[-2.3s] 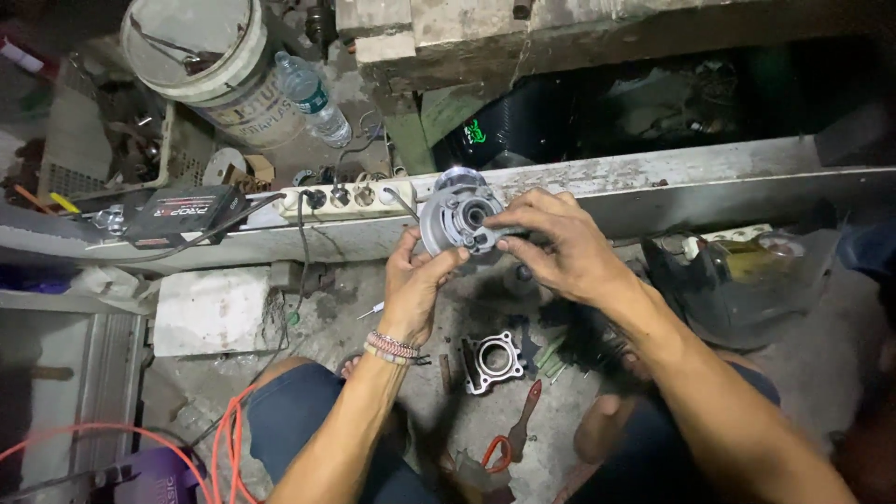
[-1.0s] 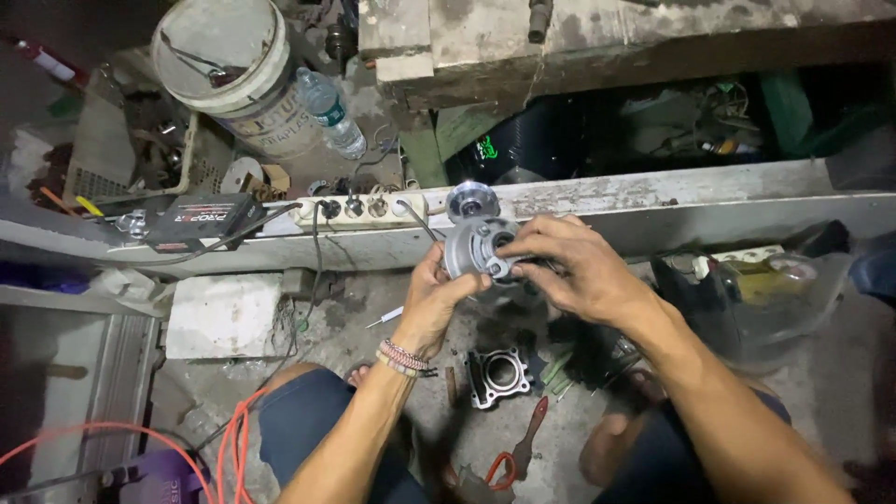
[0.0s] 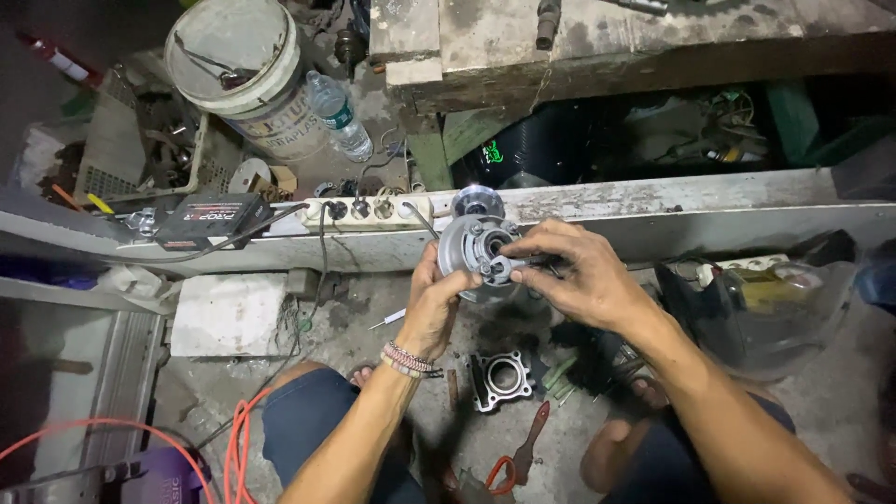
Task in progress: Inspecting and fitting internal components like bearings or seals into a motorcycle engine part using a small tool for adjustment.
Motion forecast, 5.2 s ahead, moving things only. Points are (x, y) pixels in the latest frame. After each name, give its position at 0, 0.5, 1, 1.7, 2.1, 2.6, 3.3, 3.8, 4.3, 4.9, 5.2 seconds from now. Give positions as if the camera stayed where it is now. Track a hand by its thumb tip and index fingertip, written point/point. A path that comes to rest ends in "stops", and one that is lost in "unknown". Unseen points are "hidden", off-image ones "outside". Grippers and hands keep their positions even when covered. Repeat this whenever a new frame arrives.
round silver sprocket hub: (477, 255) (476, 254) (482, 254) (457, 231) (470, 233) (479, 247) (484, 251) (488, 251) (480, 247) (468, 231) (445, 220)
silver combination wrench: (532, 262) (529, 263) (532, 268) (523, 293) (545, 250) (544, 253) (544, 257) (546, 259) (546, 257) (530, 259) (499, 304)
left hand: (483, 281)/(465, 251) (483, 281)/(461, 249) (485, 286)/(468, 251) (471, 245)/(441, 232) (477, 258)/(452, 240) (481, 263)/(464, 239) (489, 267)/(473, 244) (490, 270)/(475, 246) (488, 265)/(471, 238) (477, 256)/(451, 236) (466, 249)/(437, 236)
right hand: (512, 275)/(504, 255) (508, 273)/(500, 253) (512, 280)/(503, 261) (504, 274)/(504, 242) (517, 253)/(511, 226) (516, 261)/(502, 241) (523, 267)/(505, 248) (522, 268)/(507, 251) (522, 264)/(508, 245) (512, 269)/(506, 235) (489, 286)/(491, 243)

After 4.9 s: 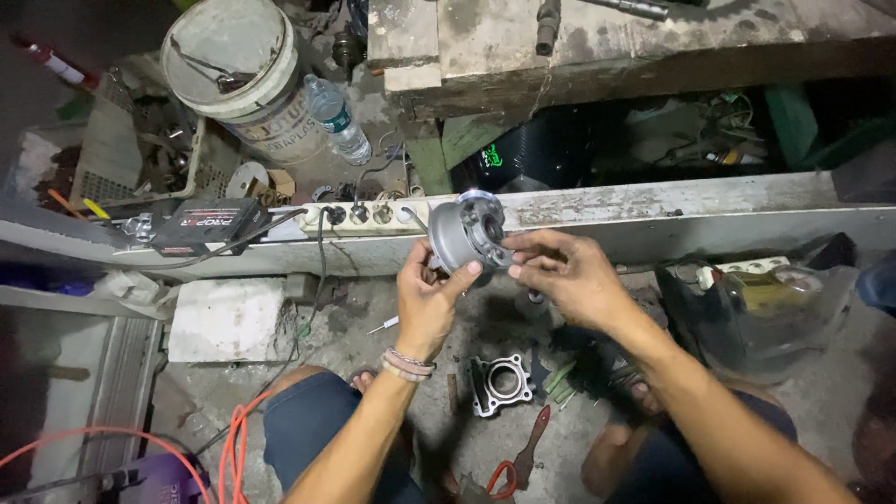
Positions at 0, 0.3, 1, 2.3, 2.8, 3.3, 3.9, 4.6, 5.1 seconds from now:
round silver sprocket hub: (466, 237) (443, 226) (471, 244) (490, 285) (472, 252) (473, 251) (463, 233) (482, 250) (447, 250)
silver combination wrench: (529, 265) (498, 311) (539, 255) (542, 279) (537, 269) (537, 269) (541, 267) (549, 237) (538, 242)
left hand: (476, 262)/(449, 242) (465, 255)/(435, 243) (474, 261)/(457, 246) (486, 270)/(483, 263) (474, 262)/(459, 250) (479, 264)/(461, 250) (471, 258)/(441, 244) (444, 242)/(478, 239) (458, 247)/(439, 233)
right hand: (511, 275)/(505, 240) (488, 294)/(490, 249) (518, 260)/(500, 237) (523, 286)/(504, 277) (515, 279)/(510, 245) (513, 277)/(511, 250) (524, 247)/(522, 245) (509, 241)/(510, 201) (495, 261)/(504, 228)

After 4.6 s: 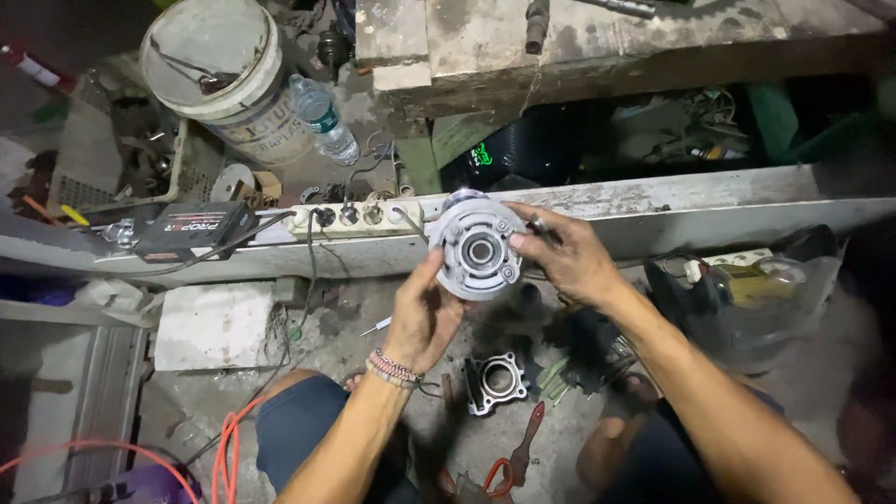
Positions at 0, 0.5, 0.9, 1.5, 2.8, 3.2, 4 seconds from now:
round silver sprocket hub: (477, 249) (442, 250) (448, 253) (454, 257) (451, 256) (440, 247) (443, 251)
silver combination wrench: (543, 235) (532, 240) (516, 267) (516, 275) (528, 261) (487, 307) (531, 259)
left hand: (439, 242)/(473, 239) (453, 247)/(434, 233) (459, 251)/(437, 247) (466, 253)/(441, 253) (461, 247)/(432, 251) (456, 241)/(423, 248) (451, 241)/(424, 241)
right hand: (504, 240)/(503, 200) (490, 261)/(498, 227) (480, 273)/(480, 257) (518, 276)/(489, 253) (501, 263)/(493, 243) (478, 289)/(490, 246) (508, 266)/(507, 244)

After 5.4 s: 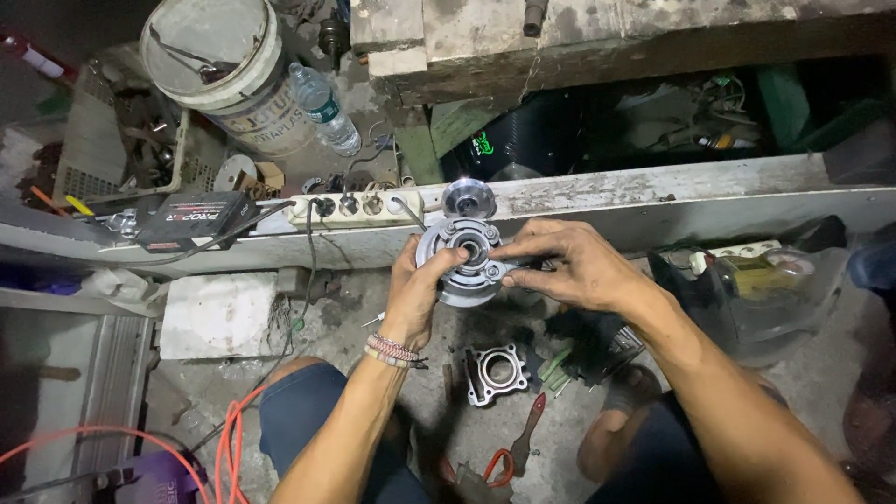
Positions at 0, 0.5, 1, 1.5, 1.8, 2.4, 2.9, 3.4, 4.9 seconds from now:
round silver sprocket hub: (461, 259) (447, 241) (448, 243) (453, 248) (453, 247) (442, 238) (450, 252) stops
silver combination wrench: (532, 263) (524, 258) (535, 247) (528, 255) (529, 257) (520, 286) (527, 260) stops
left hand: (470, 249)/(449, 240) (461, 234)/(432, 241) (459, 230)/(431, 232) (468, 241)/(439, 239) (471, 239)/(440, 240) (464, 237)/(428, 243) (460, 242)/(438, 233) (463, 250)/(443, 241) (462, 248)/(443, 240)
right hand: (505, 280)/(492, 257) (490, 262)/(496, 237) (499, 265)/(499, 228) (500, 268)/(497, 242) (497, 266)/(496, 237) (493, 264)/(507, 246) (498, 273)/(491, 247) (500, 280)/(493, 256) (504, 274)/(495, 249)

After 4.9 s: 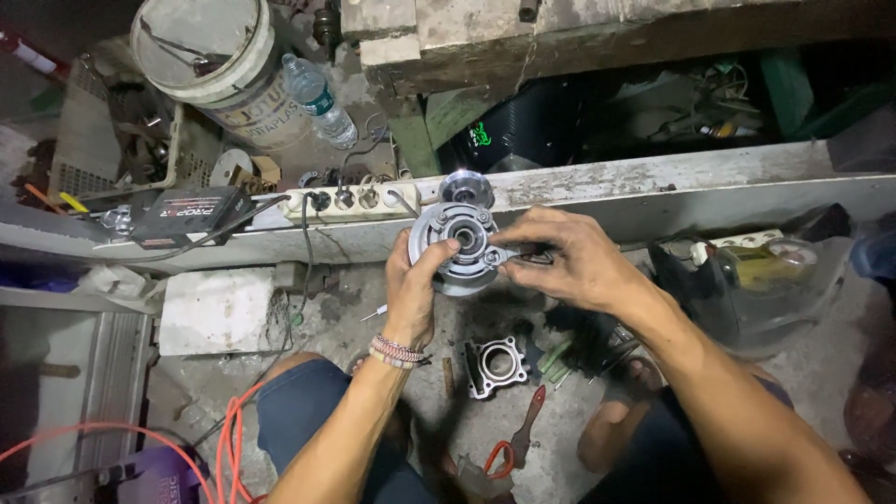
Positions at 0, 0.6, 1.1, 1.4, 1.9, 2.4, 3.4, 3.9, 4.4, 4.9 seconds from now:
round silver sprocket hub: (454, 248) (449, 240) (439, 237) (450, 249) (449, 246) (439, 228) (447, 236) (434, 228) (444, 241) (448, 243)
silver combination wrench: (529, 256) (518, 289) (530, 247) (529, 255) (526, 262) (532, 248) (524, 262) (526, 275) (526, 253) (527, 255)
left hand: (458, 242)/(440, 234) (470, 239)/(437, 239) (451, 227)/(425, 229) (458, 237)/(437, 234) (458, 238)/(438, 233) (455, 232)/(424, 226) (465, 241)/(435, 232) (461, 234)/(423, 231) (455, 240)/(433, 229) (456, 243)/(436, 236)
right hand: (501, 267)/(492, 242) (491, 263)/(501, 245) (502, 253)/(499, 225) (501, 269)/(491, 242) (489, 269)/(488, 244) (503, 261)/(512, 234) (493, 263)/(497, 235) (499, 255)/(508, 226) (495, 265)/(488, 239) (493, 264)/(492, 239)

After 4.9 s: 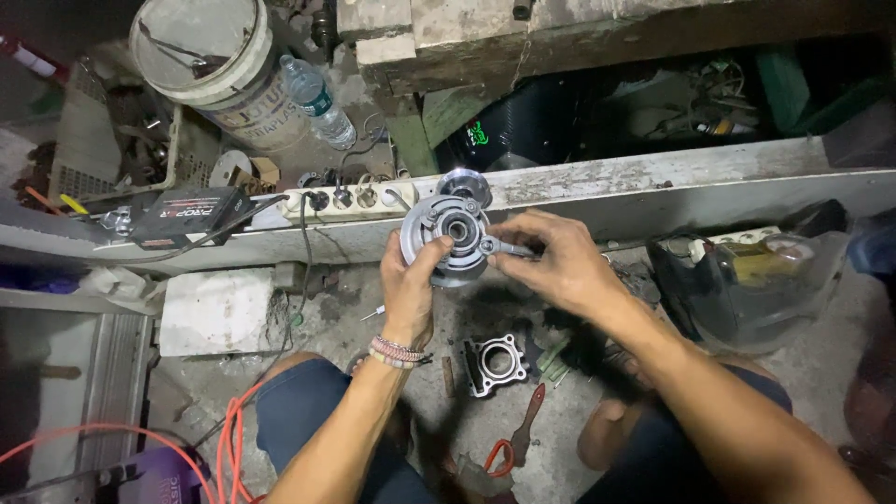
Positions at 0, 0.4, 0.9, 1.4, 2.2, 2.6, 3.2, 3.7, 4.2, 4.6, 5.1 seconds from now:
round silver sprocket hub: (445, 239) (444, 229) (439, 225) (452, 243) (454, 254) (461, 256) (492, 290) (478, 262) (474, 294) (472, 302) (467, 324)
silver combination wrench: (524, 251) (521, 261) (522, 246) (524, 236) (508, 265) (513, 271) (546, 250) (543, 268) (539, 305) (539, 316) (538, 339)
left hand: (453, 239)/(433, 233) (469, 236)/(433, 236) (472, 228)/(430, 231) (433, 221)/(428, 239) (430, 222)/(442, 235) (431, 206)/(444, 232) (494, 281)/(485, 248) (483, 274)/(478, 236) (457, 300)/(472, 264) (436, 324)/(475, 261) (455, 291)/(470, 278)
right hand: (490, 260)/(489, 235) (493, 253)/(500, 227) (500, 247)/(502, 222) (504, 245)/(501, 214) (484, 281)/(479, 237) (476, 288)/(484, 238) (498, 231)/(518, 256) (498, 286)/(503, 242) (494, 328)/(510, 264) (502, 326)/(511, 269) (518, 327)/(492, 285)

